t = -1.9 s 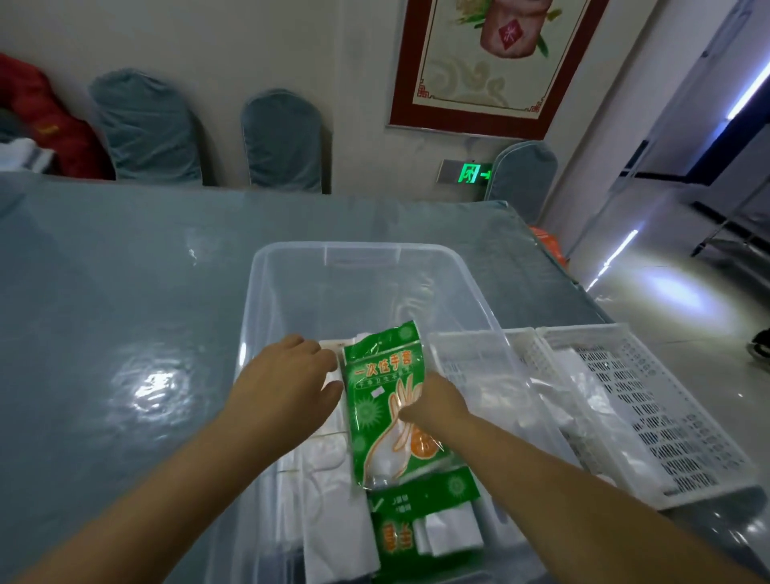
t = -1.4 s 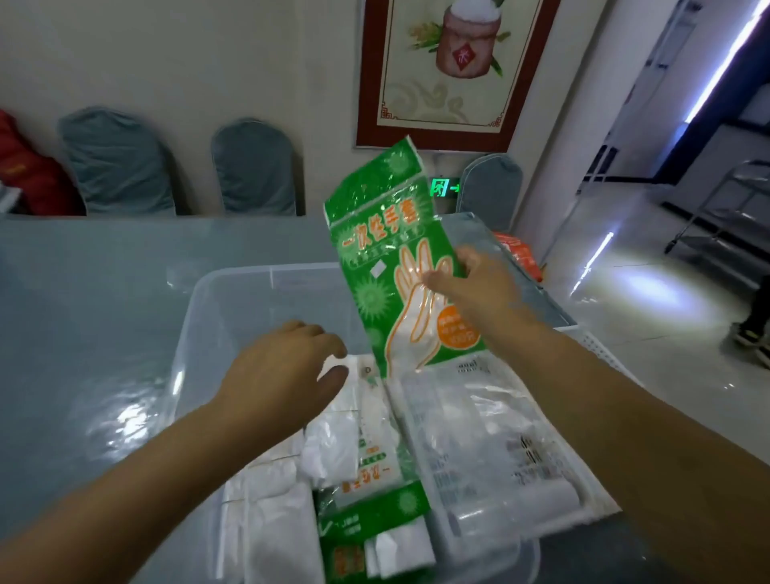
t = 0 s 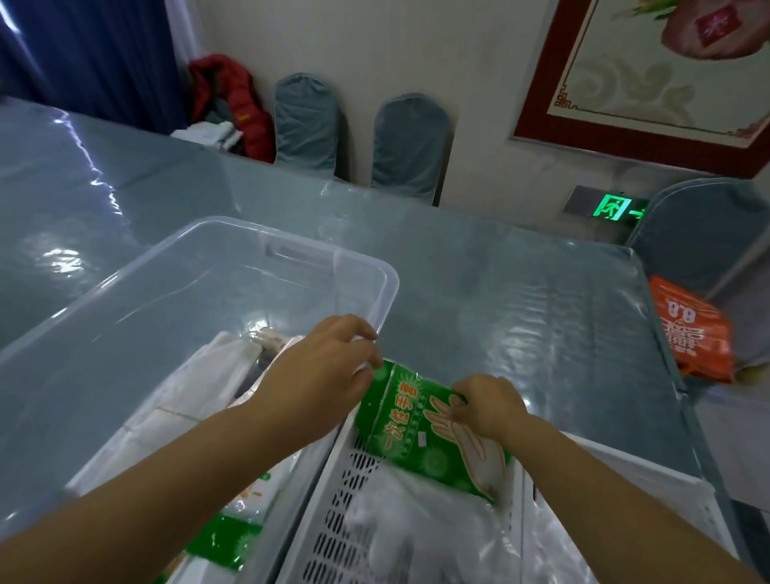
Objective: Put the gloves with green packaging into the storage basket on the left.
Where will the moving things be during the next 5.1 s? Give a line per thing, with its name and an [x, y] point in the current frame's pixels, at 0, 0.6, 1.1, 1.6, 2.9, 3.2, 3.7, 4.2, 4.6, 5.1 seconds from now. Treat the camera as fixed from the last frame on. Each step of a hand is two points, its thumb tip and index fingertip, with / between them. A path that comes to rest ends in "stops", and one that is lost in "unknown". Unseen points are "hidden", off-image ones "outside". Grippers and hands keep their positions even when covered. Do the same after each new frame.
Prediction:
green glove packet: [200, 508] [200, 508] [200, 508] [189, 485] [18, 248] [22, 244] [1, 269] outside outside outside
green glove packet: [151, 559] [151, 559] [151, 559] [151, 559] [151, 559] [167, 507] outside outside outside [133, 358]
short banded bundle of white bags: [238, 433] [238, 433] [241, 406] [257, 402] [249, 384] [235, 369] stops
left hand: [373, 361]/[384, 359] [316, 357]/[326, 354] [148, 343]/[172, 335] [155, 353]/[173, 346] [95, 280]/[115, 262] [101, 278]/[120, 262] [101, 291]/[126, 269] [84, 304]/[94, 278] [115, 312]/[120, 292] [153, 280]/[158, 251]
right hand: [454, 407]/[468, 411] [456, 364]/[461, 346] [259, 389]/[270, 382] [259, 416]/[287, 406] [236, 429]/[248, 426] [246, 408]/[253, 409] [194, 323]/[169, 322] [199, 175]/[201, 179] [119, 162]/[131, 173] [405, 256]/[443, 194]

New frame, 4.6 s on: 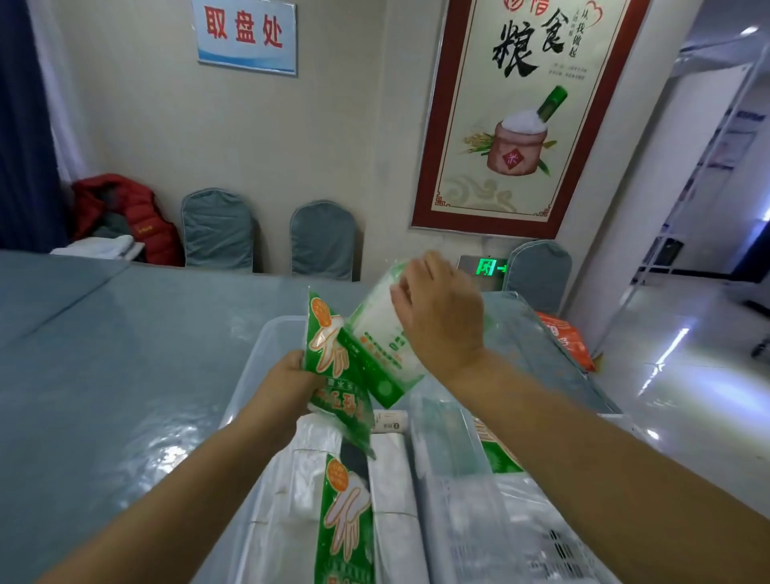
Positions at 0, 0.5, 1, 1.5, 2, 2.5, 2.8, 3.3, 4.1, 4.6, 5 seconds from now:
green glove packet: [337, 371] [375, 331] [584, 330] [549, 414] [566, 396] [566, 396] [566, 396] [532, 422] [558, 404] [582, 401] [593, 372]
green glove packet: [391, 337] [475, 361] [611, 377] [628, 379] [579, 361] [548, 395] [515, 400] [492, 413] [493, 404] [496, 405] [485, 461]
loose clear plastic gloves: [505, 506] [505, 506] [505, 506] [505, 506] [505, 506] [505, 506] [505, 506] [529, 516] [518, 517] [524, 514] [531, 528]
left hand: [317, 386]/[328, 368] [348, 354]/[360, 333] [497, 346]/[514, 336] [489, 397]/[489, 405] [537, 376]/[540, 385] [530, 414]/[520, 396] [510, 427]/[496, 401] [517, 499]/[507, 468] [510, 514]/[496, 471] [514, 523]/[518, 501] [536, 574]/[538, 528]
right hand: [404, 281]/[414, 285] [521, 302]/[533, 273] [648, 350]/[656, 338] [641, 361]/[648, 353] [597, 349]/[601, 344] [596, 404]/[581, 398] [535, 413]/[539, 407] [501, 398]/[499, 392] [510, 395]/[510, 394] [514, 397]/[514, 396] [508, 445]/[505, 436]

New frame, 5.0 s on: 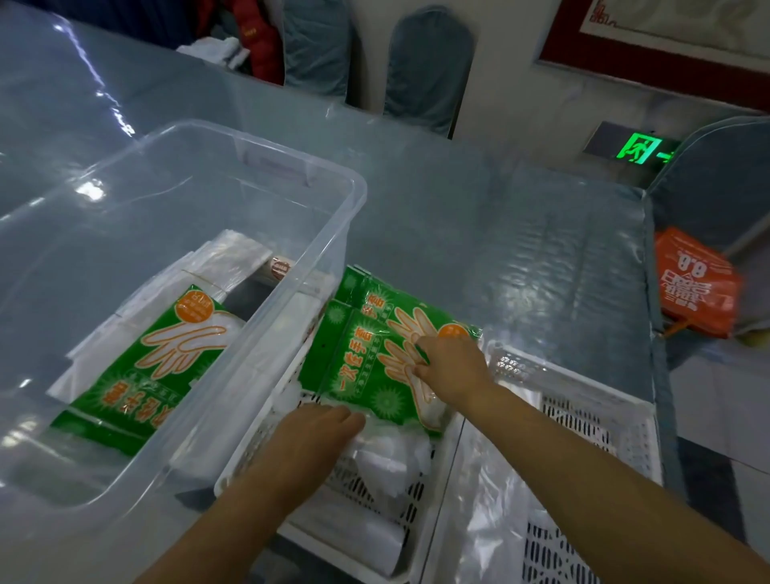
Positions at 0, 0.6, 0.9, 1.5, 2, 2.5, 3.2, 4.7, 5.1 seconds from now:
green glove packet: [375, 367] [371, 363] [371, 361] [382, 402] stops
loose clear plastic gloves: [383, 455] [390, 439] [387, 432] [424, 348] [398, 340] [382, 342] [391, 355] [393, 348] [396, 356]
left hand: [321, 495]/[351, 459] [359, 416]/[378, 402] [354, 410]/[378, 390] [375, 350]/[392, 331] [357, 344]/[391, 287] [363, 372]/[373, 317] [357, 354]/[391, 309] [351, 336]/[357, 295] [383, 353]/[398, 314]
right hand: [410, 364]/[420, 354] [425, 339]/[415, 321] [426, 330]/[418, 320] [488, 328]/[483, 336] [404, 351]/[412, 310] [381, 373]/[389, 341] [396, 353]/[412, 315] [415, 329]/[421, 322] [412, 338]/[424, 294]

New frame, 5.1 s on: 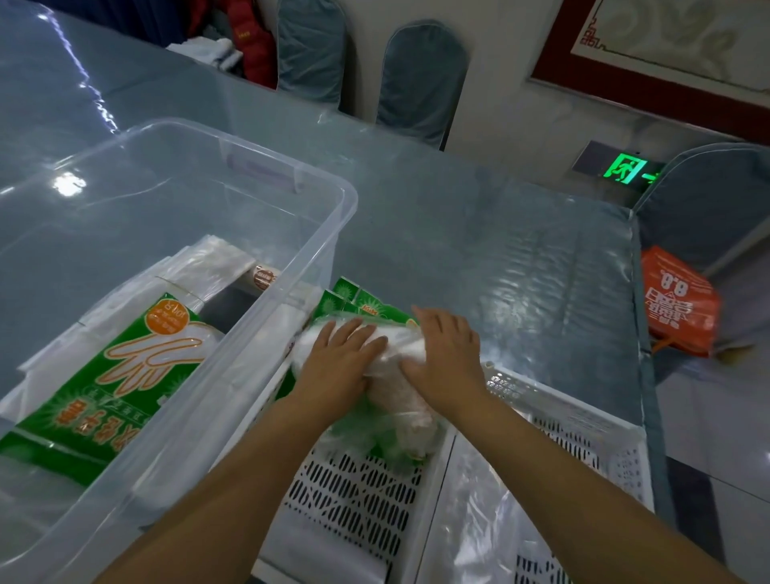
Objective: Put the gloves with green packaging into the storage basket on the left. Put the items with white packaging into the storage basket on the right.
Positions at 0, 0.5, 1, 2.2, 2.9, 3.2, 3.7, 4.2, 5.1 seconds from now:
green glove packet: [123, 385] [123, 385] [123, 385] [123, 385] [123, 385] [110, 415] [63, 394] stops
loose clear plastic gloves: [383, 373] [372, 371] [380, 361] [360, 337] stops
short banded bundle of white bags: [196, 271] [196, 271] [196, 271] [196, 271] [196, 271] [196, 271] [187, 295] [129, 188] [66, 140]
long banded bundle of white bags: [90, 337] [90, 337] [90, 337] [90, 337] [90, 337] [90, 337] [90, 337] [90, 337] [107, 376]
left hand: [370, 370]/[386, 330] [345, 390]/[346, 382] [347, 290]/[347, 301] [309, 256]/[318, 250] outside/[6, 237] outside/[14, 255] outside/[3, 250] outside/[1, 156] [3, 145]/outside
right hand: [401, 356]/[414, 310] [396, 364]/[401, 333] [445, 340]/[428, 335] [395, 276]/[381, 264] [114, 314]/[98, 302] [153, 337]/[146, 347] [139, 283]/[184, 293] [58, 174]/[66, 168] [121, 349]/[121, 338]

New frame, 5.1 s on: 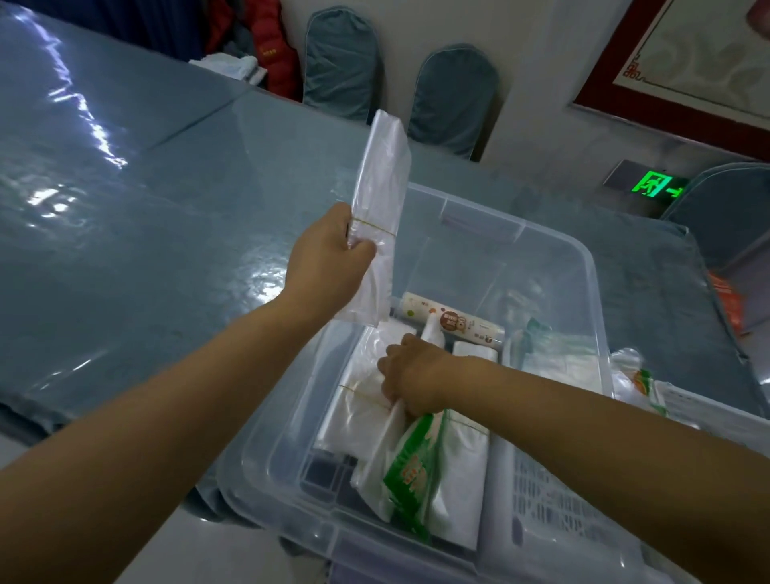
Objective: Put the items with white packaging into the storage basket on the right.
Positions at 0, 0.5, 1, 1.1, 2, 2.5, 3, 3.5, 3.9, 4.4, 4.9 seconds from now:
short banded bundle of white bags: [375, 223] [374, 221] [374, 223] [376, 222] [614, 246] outside outside [748, 523] [744, 521] [734, 510] [725, 492]
banded bundle of white bags: [359, 395] [359, 395] [365, 402] [365, 403] outside outside outside outside outside outside outside
left hand: [366, 239]/[362, 242] [367, 236]/[362, 239] [365, 237]/[357, 242] [366, 237]/[358, 242] [621, 255]/[645, 258] outside [728, 549]/[760, 560] [711, 565]/[742, 566] [731, 556]/outside [716, 557]/[768, 548] [730, 562]/[763, 558]
right hand: [403, 407]/[386, 395] [366, 387]/[352, 381] [376, 386]/[349, 370] [375, 386]/[361, 377] [687, 266]/[682, 271] outside outside [769, 535]/outside outside/[757, 510] [725, 531]/[751, 542] [748, 540]/outside

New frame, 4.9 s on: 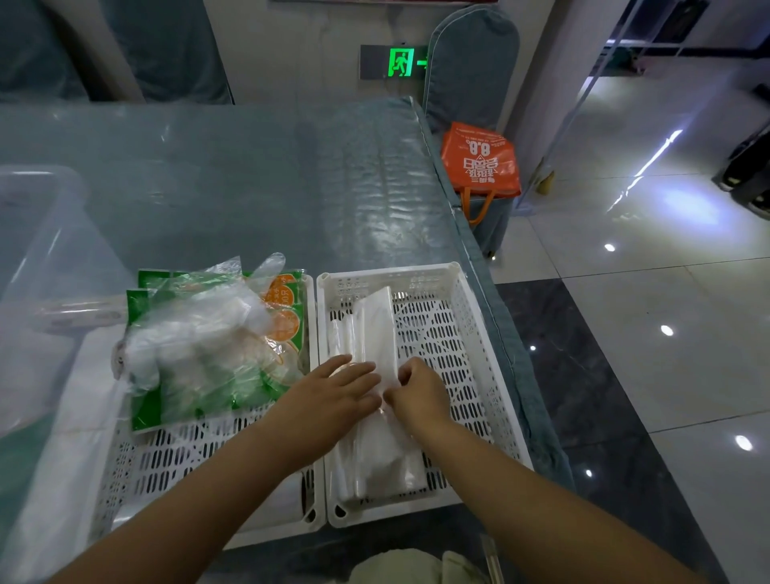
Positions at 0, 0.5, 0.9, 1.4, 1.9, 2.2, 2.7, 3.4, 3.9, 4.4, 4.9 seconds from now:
short banded bundle of white bags: [344, 361] [359, 405] [364, 406] [372, 386] [354, 424] [354, 424] hidden hidden hidden hidden hidden
banded bundle of white bags: [385, 391] [428, 390] [420, 391] [416, 391] [399, 429] stops
left hand: [342, 430]/[373, 410] [378, 402]/[402, 391] [389, 415]/[389, 413] [387, 454]/[410, 407] [325, 426]/[345, 396] outside outside outside outside outside outside
right hand: [388, 392]/[397, 382] [433, 391]/[443, 382] [419, 378]/[418, 358] [400, 388]/[400, 370] [384, 352]/[379, 350] [65, 303]/[30, 303] outside outside outside outside [16, 358]/[25, 344]

